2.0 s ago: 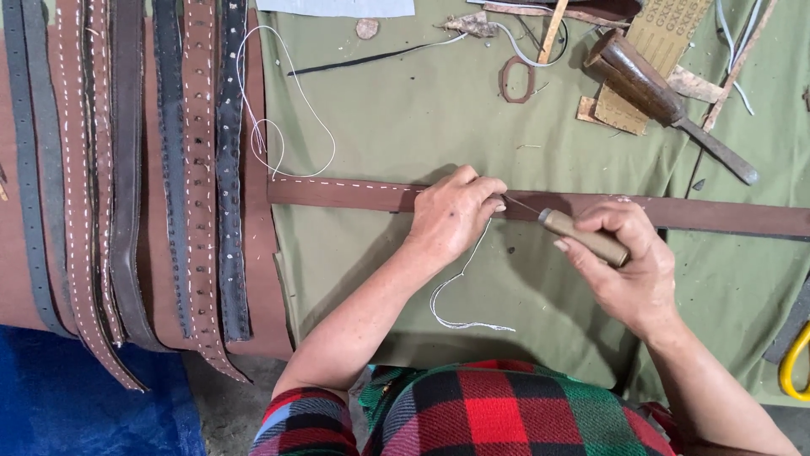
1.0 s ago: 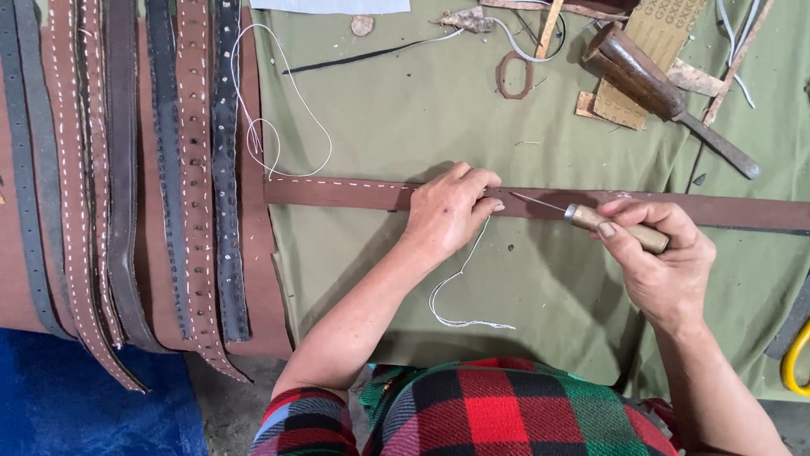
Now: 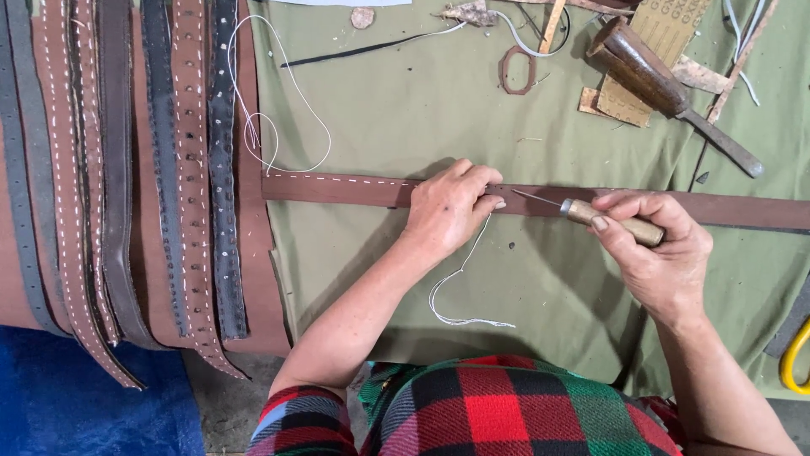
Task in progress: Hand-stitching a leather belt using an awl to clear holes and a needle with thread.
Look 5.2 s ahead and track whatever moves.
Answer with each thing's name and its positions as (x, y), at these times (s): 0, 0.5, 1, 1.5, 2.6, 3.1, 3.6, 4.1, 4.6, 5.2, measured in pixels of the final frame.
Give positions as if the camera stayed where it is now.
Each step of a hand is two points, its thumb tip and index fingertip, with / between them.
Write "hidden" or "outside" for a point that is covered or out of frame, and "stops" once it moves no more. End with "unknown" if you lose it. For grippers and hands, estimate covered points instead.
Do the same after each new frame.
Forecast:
awl with light wooden handle: (591, 215) (580, 201) (562, 191) (558, 211) (543, 202) (543, 196) (540, 189) (589, 195) (588, 215) (586, 220)
chisel with thick wooden handle: (668, 98) (668, 98) (668, 98) (669, 93) (649, 207) (682, 170) (647, 115) (660, 96) stops
left hand: (496, 200)/(493, 183) (495, 198)/(493, 183) (539, 208)/(537, 172) (549, 218)/(559, 197) (533, 210)/(539, 195) (534, 211)/(545, 184) (522, 202)/(538, 178) (496, 197)/(503, 168) (497, 198)/(504, 171) (512, 200)/(511, 180)
right hand: (598, 220)/(611, 221) (559, 207)/(563, 195) (539, 194)/(545, 183) (652, 110)/(678, 75) (636, 237)/(665, 162) (647, 206)/(691, 137) (581, 198)/(592, 128) (622, 214)/(634, 185) (613, 244)/(620, 232) (599, 239)/(611, 237)

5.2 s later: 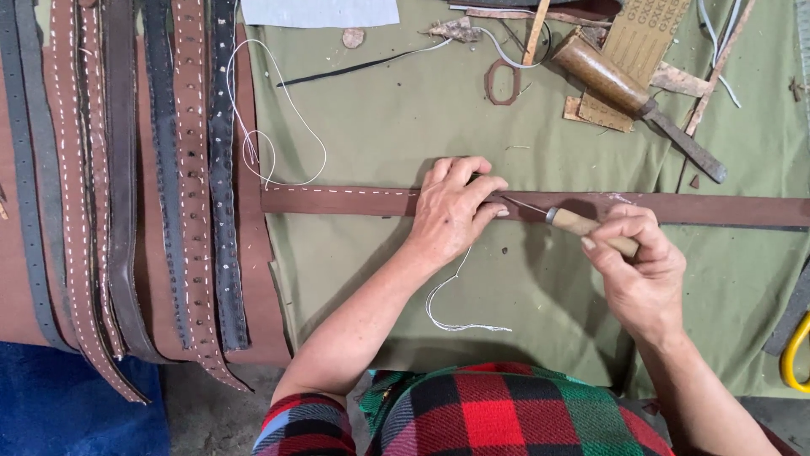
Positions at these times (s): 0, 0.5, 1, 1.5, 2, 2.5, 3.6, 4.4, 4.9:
awl with light wooden handle: (575, 224) (574, 225) (575, 224) (573, 229) (572, 237) (598, 219) (590, 217) (537, 205) (541, 207)
chisel with thick wooden handle: (638, 104) (638, 104) (638, 104) (638, 104) (638, 104) (638, 104) (638, 104) (631, 99) (725, 231)
left hand: (503, 207)/(501, 188) (503, 208)/(500, 189) (502, 207)/(502, 191) (502, 207)/(500, 192) (502, 205)/(496, 195) (504, 207)/(494, 193) (504, 207)/(496, 189) (540, 220)/(539, 188) (525, 217)/(532, 193)
right hand: (587, 242)/(599, 240) (603, 222)/(604, 240) (591, 236)/(604, 220) (574, 245)/(605, 236) (574, 257)/(587, 238) (616, 226)/(622, 217) (598, 222)/(610, 213) (599, 110)/(622, 64) (700, 256)/(689, 219)

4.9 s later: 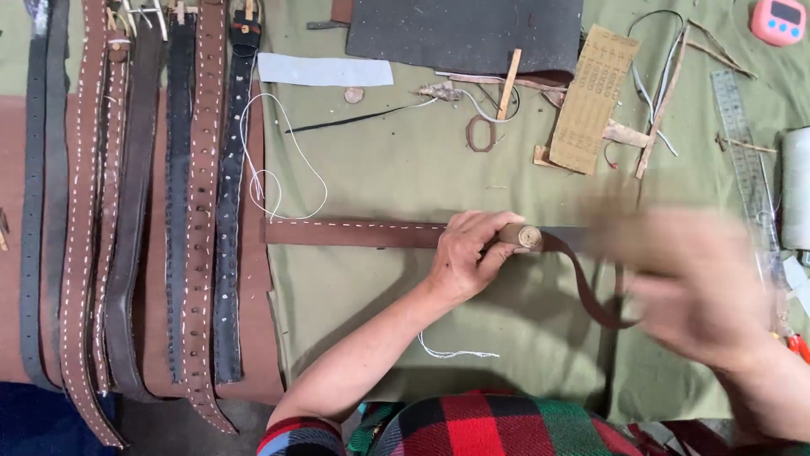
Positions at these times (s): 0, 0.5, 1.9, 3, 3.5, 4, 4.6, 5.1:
awl with light wooden handle: (520, 236) (521, 239) (493, 234) (492, 233) (490, 232) (491, 231) (539, 236) (564, 239)
chisel with thick wooden handle: (664, 243) (588, 234) (570, 173) stops
left hand: (507, 245)/(512, 224) (513, 246)/(513, 238) (515, 240)/(509, 220) (517, 241)/(510, 216) (515, 241)/(507, 218) (515, 240)/(508, 217) (490, 245)/(492, 223) (488, 240)/(489, 226)
right hand: (651, 267)/(638, 237) (555, 263)/(559, 204) (702, 305)/(677, 288) (788, 282)/(780, 282) (779, 244)/(777, 246) (739, 238)/(764, 234) (508, 245)/(514, 219) (567, 262)/(572, 238)

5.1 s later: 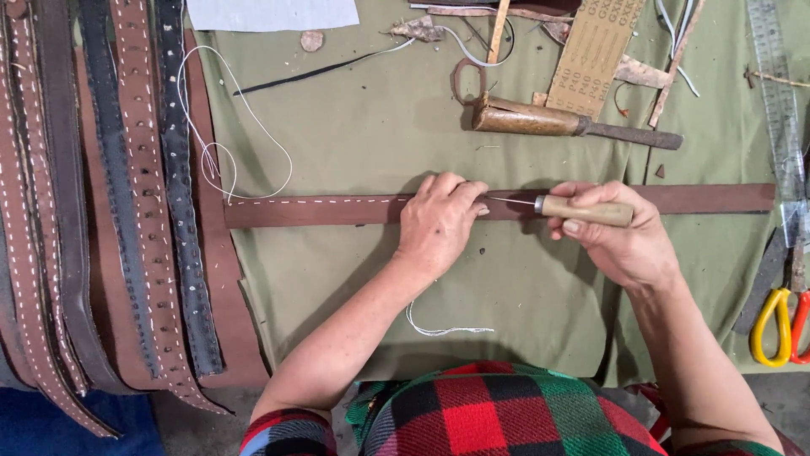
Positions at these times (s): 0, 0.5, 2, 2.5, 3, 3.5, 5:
awl with light wooden handle: (567, 208) (546, 233) (574, 218) (516, 207) (525, 204) hidden (521, 202)
chisel with thick wooden handle: (576, 124) (576, 124) (576, 124) (576, 124) (570, 126) (619, 210) (610, 94)
left hand: (481, 207)/(482, 191) (479, 206)/(483, 195) (480, 208)/(480, 193) (521, 222)/(523, 181) (533, 220)/(530, 192) (525, 217)/(514, 200) (527, 222)/(519, 193)
right hand: (570, 233)/(577, 206) (550, 258)/(552, 248) (579, 219)/(587, 213) (512, 219)/(512, 205) (551, 146)/(555, 104) (646, 233)/(612, 187) (568, 187)/(557, 123)

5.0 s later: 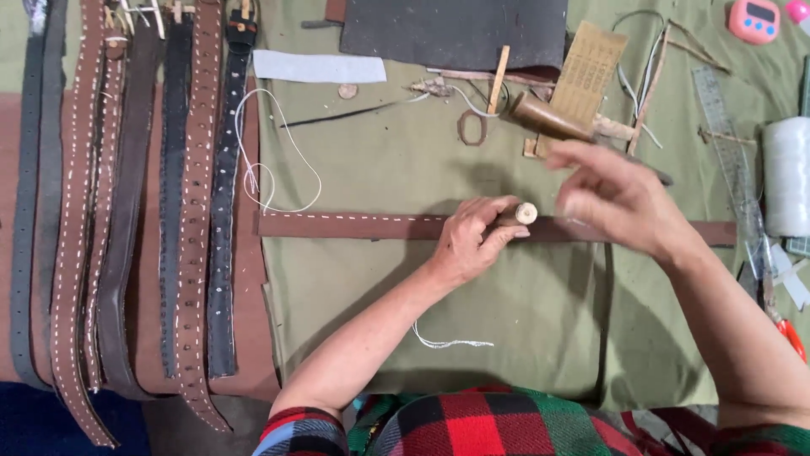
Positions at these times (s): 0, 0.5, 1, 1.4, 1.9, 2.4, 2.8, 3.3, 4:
awl with light wooden handle: (519, 214) (554, 204) (550, 251) (550, 264) (538, 266) (548, 275) (539, 277) stops
left hand: (524, 232)/(517, 206) (485, 231)/(487, 209) (488, 231)/(492, 213) (490, 231)/(492, 218) (491, 229)/(492, 221) (473, 242)/(472, 215) (461, 237)/(465, 223) (471, 227)/(473, 223) (474, 228)/(475, 226)
right hand: (557, 200)/(546, 149) (572, 204)/(581, 179) (547, 267)/(543, 251) (551, 281)/(554, 270) (534, 284)/(528, 248) (551, 285)/(541, 259) (540, 287)/(532, 262) (537, 291)/(531, 262) (533, 293)/(531, 261)

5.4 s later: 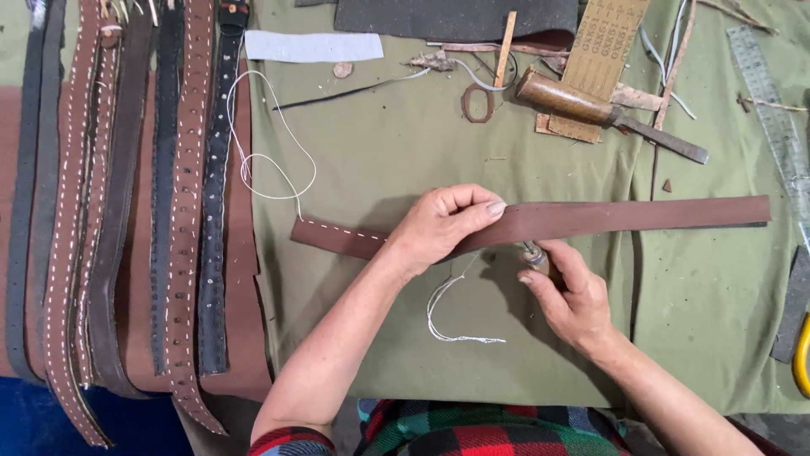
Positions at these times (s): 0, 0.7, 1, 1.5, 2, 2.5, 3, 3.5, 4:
awl with light wooden handle: (537, 257) hidden hidden hidden (522, 244) (518, 265) (523, 251) (522, 249) (513, 246)
partly stitched brown leather belt: (525, 222) (527, 234) (535, 239) (535, 236) (501, 211) (492, 204) (495, 210) (494, 209) (493, 199)
left hand: (501, 208)/(507, 209) (505, 219)/(512, 218) (511, 224)/(518, 223) (515, 237)/(521, 221) (477, 214)/(483, 195) (471, 205)/(477, 185) (478, 208)/(486, 190) (478, 209)/(486, 191) (468, 202)/(480, 197)
right hand: (525, 275)/(537, 242) (531, 252)/(514, 209) (574, 238)/(509, 200) (552, 230)/(532, 217) (519, 258)/(515, 244) (523, 274)/(507, 263) (526, 260)/(510, 252) (523, 261)/(512, 248) (512, 257)/(505, 245)

